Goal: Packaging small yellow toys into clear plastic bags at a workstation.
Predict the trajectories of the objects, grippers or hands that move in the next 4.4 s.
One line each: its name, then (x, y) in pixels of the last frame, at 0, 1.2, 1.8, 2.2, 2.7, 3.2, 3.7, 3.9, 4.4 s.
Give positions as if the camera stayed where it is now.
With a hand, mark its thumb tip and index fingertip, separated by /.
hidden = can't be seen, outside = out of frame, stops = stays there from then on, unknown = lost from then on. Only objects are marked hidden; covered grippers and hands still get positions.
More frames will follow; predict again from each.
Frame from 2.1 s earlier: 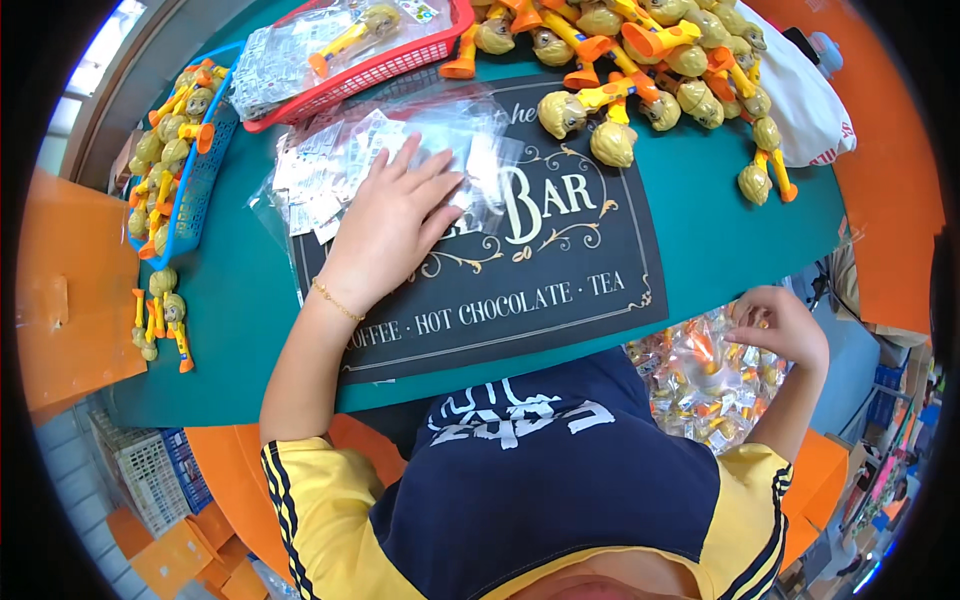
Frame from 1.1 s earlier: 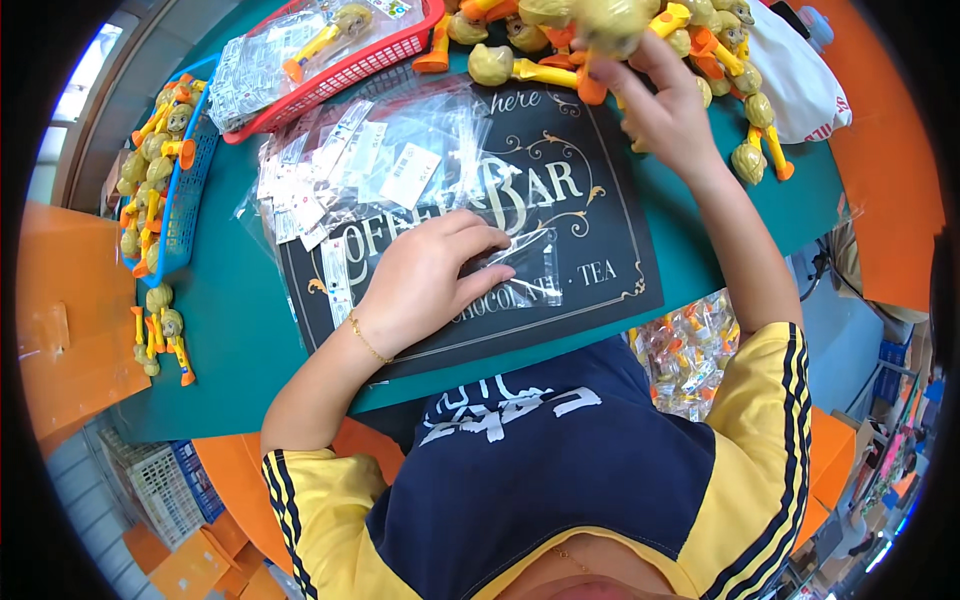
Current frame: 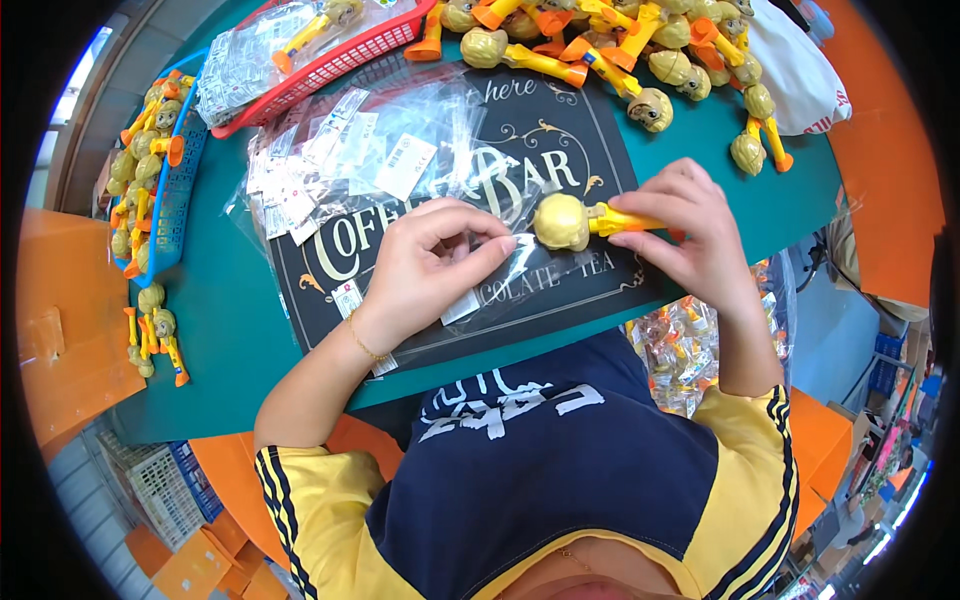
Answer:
yellow toy figure with orange base: (603, 222) (512, 266) (483, 271) (452, 323) (455, 322) (481, 321) (491, 326) (489, 305) (499, 308)
clear plastic bag with labels: (450, 292) (438, 328) (450, 324) (451, 326) (453, 325) (476, 322) (484, 324) (483, 308) (489, 311)
left hand: (505, 250)/(502, 240) (493, 250)/(489, 244) (488, 213)/(483, 214) (485, 206)/(483, 209) (491, 215)/(496, 214) (487, 198)/(515, 195) (498, 217)/(525, 209) (454, 181)/(494, 179) (446, 181)/(483, 177)
right hand: (628, 239)/(626, 204) (543, 261)/(524, 249) (543, 245)/(538, 224) (519, 300)/(506, 271) (528, 278)/(526, 264) (576, 217)/(575, 199) (589, 177)/(592, 165) (730, 200)/(724, 196) (648, 333)/(645, 327)

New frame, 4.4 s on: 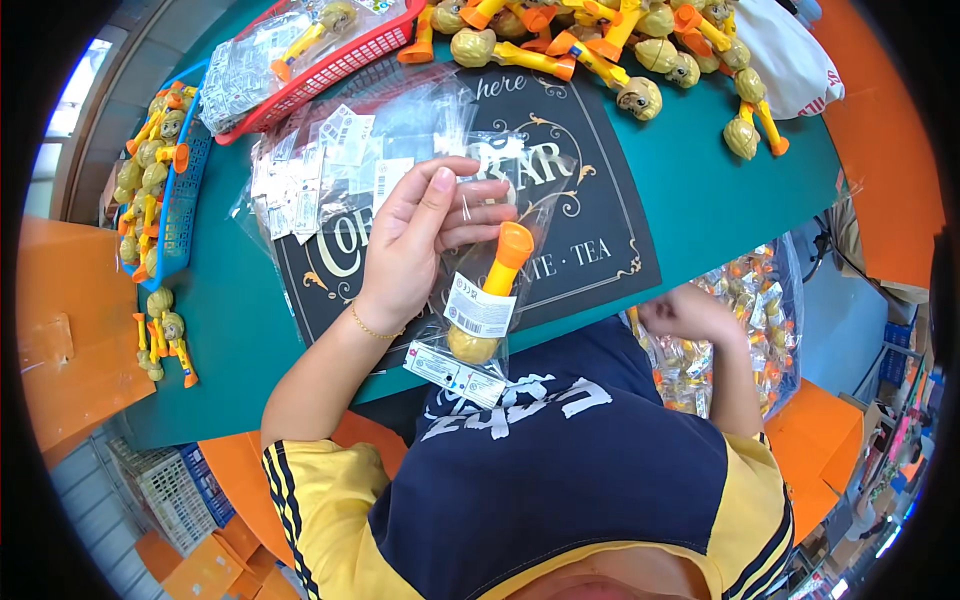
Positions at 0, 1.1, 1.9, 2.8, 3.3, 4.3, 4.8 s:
yellow toy figure with orange base: (492, 294) (495, 305) (500, 297) (507, 282) (512, 287) (492, 285) (493, 291)
clear plastic bag with labels: (485, 300) (490, 308) (492, 304) (499, 293) (504, 297) (483, 298) (482, 299)
left hand: (438, 174)/(476, 170) (472, 209)/(504, 199) (436, 177)/(472, 175) (428, 179)/(465, 172) (439, 184)/(471, 167) (445, 191)/(456, 198) (408, 153)/(436, 140)
right hand: (651, 324)/(648, 318) (511, 293)/(510, 212) (573, 223)/(565, 210) (563, 219)/(560, 217) (552, 213)/(559, 199) (575, 238)/(550, 231) (580, 255)/(549, 254)

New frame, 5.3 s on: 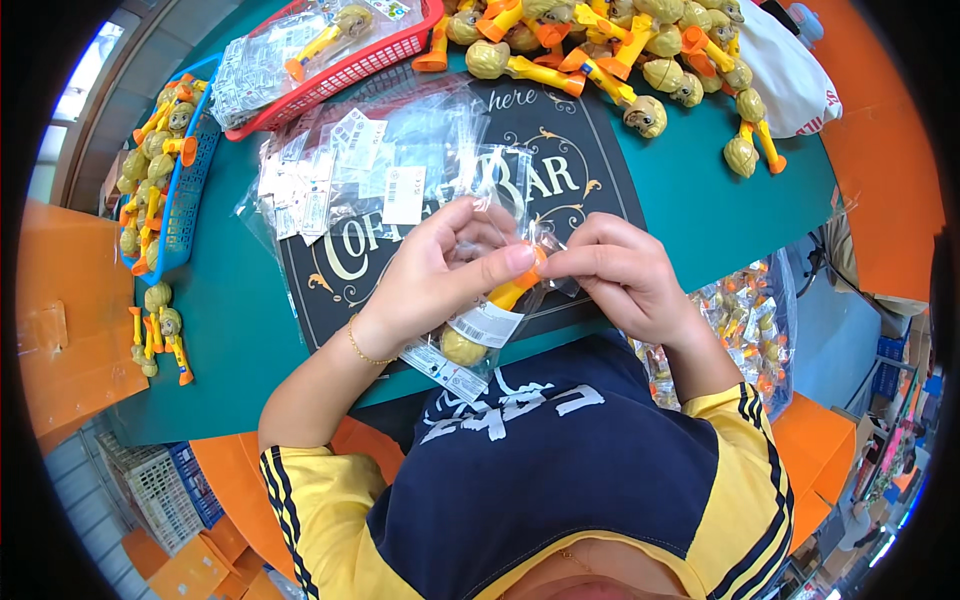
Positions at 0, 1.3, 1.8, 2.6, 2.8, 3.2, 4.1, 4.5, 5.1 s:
yellow toy figure with orange base: (495, 304) (506, 299) (500, 299) (505, 278) (510, 285) (505, 285) (526, 281) (532, 282) (592, 295)
clear plastic bag with labels: (486, 313) (495, 307) (486, 311) (497, 291) (503, 297) (496, 295) (515, 291) (523, 296) (577, 306)
left hand: (525, 258)/(515, 231) (478, 222)/(479, 227) (473, 214)/(467, 225) (460, 203)/(460, 210) (456, 201)/(457, 214) (467, 216)/(461, 216) (476, 227)/(457, 178) (494, 232)/(509, 214) (508, 255)/(510, 234)
right hand: (582, 273)/(550, 270) (592, 267)/(560, 261) (584, 266)/(557, 263) (555, 265)/(548, 239) (566, 259)/(559, 243) (554, 270)/(549, 240) (590, 236)/(583, 244) (603, 236)/(595, 210) (614, 228)/(624, 227)

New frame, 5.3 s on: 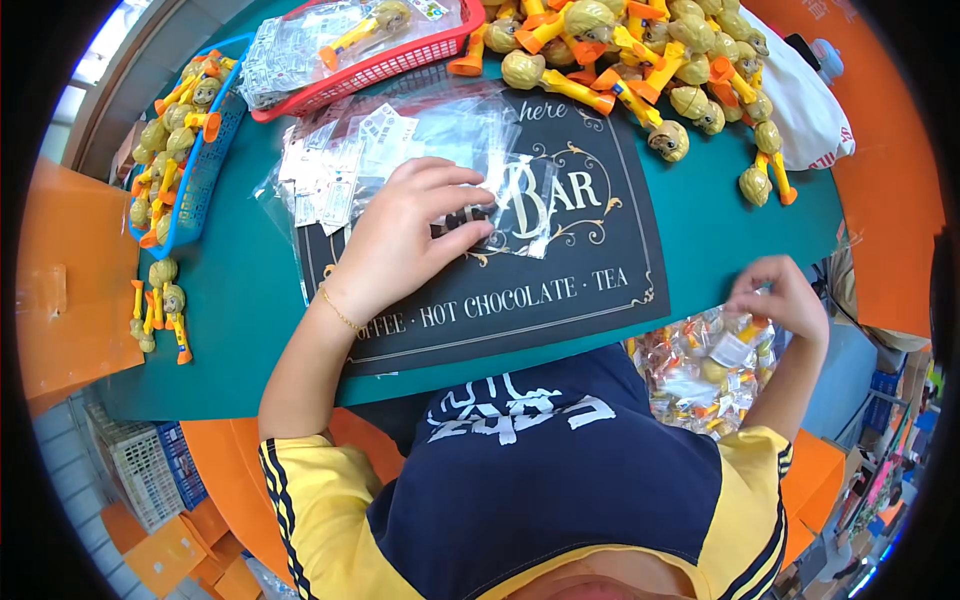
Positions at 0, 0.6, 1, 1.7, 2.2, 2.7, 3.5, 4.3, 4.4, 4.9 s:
yellow toy figure with orange base: (670, 60) (662, 63) (639, 207) (564, 212) (604, 233) (622, 277) (546, 273) (520, 258) (515, 264) (478, 321)
clear plastic bag with labels: (442, 202) (464, 265) (464, 271) (472, 278) (478, 277) (483, 290) (455, 328) (479, 315) (479, 319) (472, 331)
left hand: (486, 226)/(486, 198) (525, 285)/(526, 244) (521, 280)/(517, 239) (529, 283)/(525, 266) (526, 268)/(525, 257) (548, 301)/(551, 287) (517, 264)/(514, 234) (502, 213)/(506, 219) (507, 216)/(510, 221) (522, 228)/(528, 225)
right hand: (732, 308)/(739, 305) (624, 113)/(640, 106) (625, 234)/(621, 200) (577, 228)/(571, 211) (614, 254)/(603, 230) (625, 287)/(619, 269) (565, 289)/(562, 261) (566, 261)/(568, 208) (561, 269)/(561, 222) (538, 289)/(530, 228)

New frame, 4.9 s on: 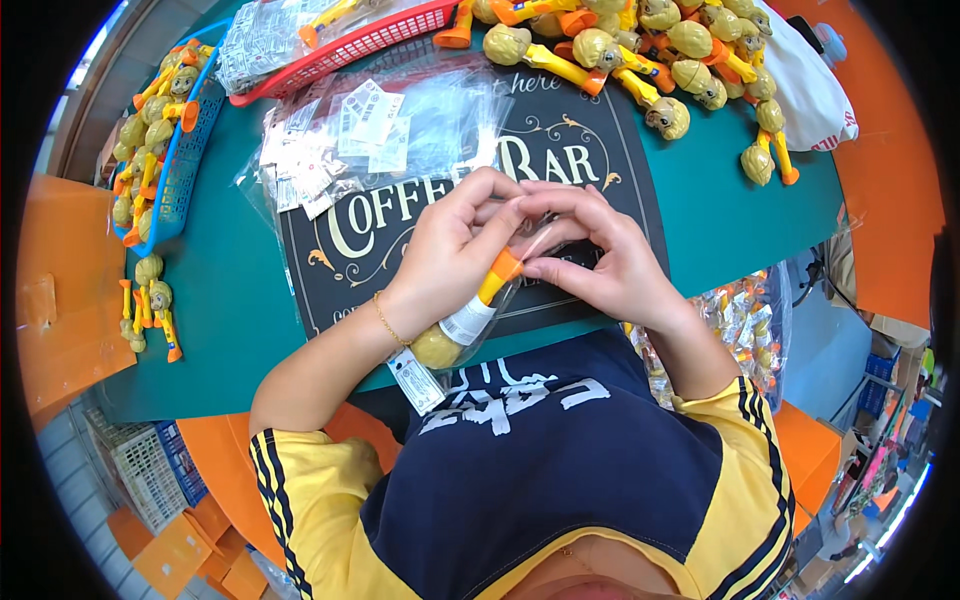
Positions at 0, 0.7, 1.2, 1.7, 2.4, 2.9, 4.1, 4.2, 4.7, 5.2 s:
yellow toy figure with orange base: (473, 307) (513, 311) (507, 324) (480, 267) (489, 282) (564, 293) (575, 319) (572, 321) (567, 322) (553, 324)
clear plastic bag with labels: (466, 315) (502, 315) (499, 326) (479, 276) (488, 292) (558, 302) (573, 322) (571, 325) (564, 326) (550, 327)
left hand: (519, 206)/(524, 202) (521, 218)/(545, 189) (503, 229)/(524, 214) (423, 155)/(451, 142) (378, 205)/(405, 177) (479, 206)/(505, 176) (542, 241)/(554, 218) (539, 237)/(551, 210) (531, 242)/(536, 217) (501, 237)/(516, 212)
right hand: (536, 270)/(528, 206) (569, 207)/(564, 182) (569, 189)/(578, 178) (667, 329)/(666, 331) (602, 275)/(599, 259) (633, 240)/(624, 200) (570, 319)/(573, 252) (557, 317)/(573, 256) (541, 296)/(570, 229) (570, 271)/(578, 254)

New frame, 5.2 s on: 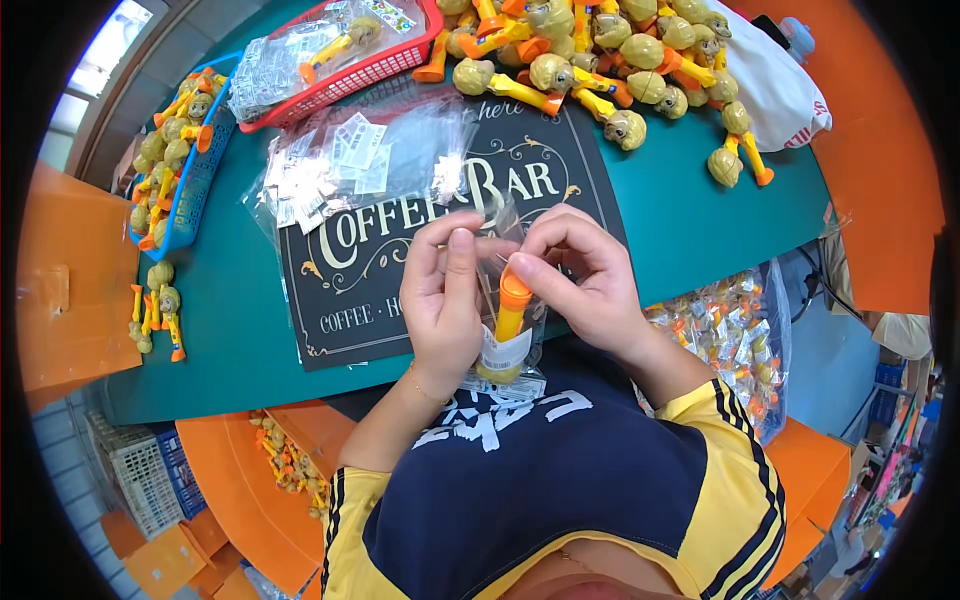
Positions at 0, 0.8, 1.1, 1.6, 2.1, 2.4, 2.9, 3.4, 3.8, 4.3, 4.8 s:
yellow toy figure with orange base: (509, 319) (509, 308) (502, 303) (502, 318) (489, 326) (498, 306) (493, 297) (484, 310) stops
clear plastic bag with labels: (506, 322) (503, 315) (498, 311) (495, 321) (485, 327) (486, 310) (483, 299) (474, 312) stops
left hand: (458, 239)/(473, 218) (438, 243)/(449, 219) (453, 242)/(467, 227) (443, 263)/(465, 256) (427, 265)/(419, 268) (381, 241)/(380, 202) (434, 263)/(444, 252) (447, 246)/(443, 204) (457, 232)/(455, 233) (463, 242)/(466, 245) (443, 241)/(446, 249)
right hand: (523, 271)/(530, 254) (545, 242)/(544, 240) (543, 239)/(549, 242) (551, 254)/(518, 250) (551, 260)/(541, 281) (557, 251)/(552, 275) (561, 246)/(552, 266) (551, 266)/(536, 278) (539, 256)/(525, 258) (544, 269)/(528, 271) (518, 276)/(510, 280)

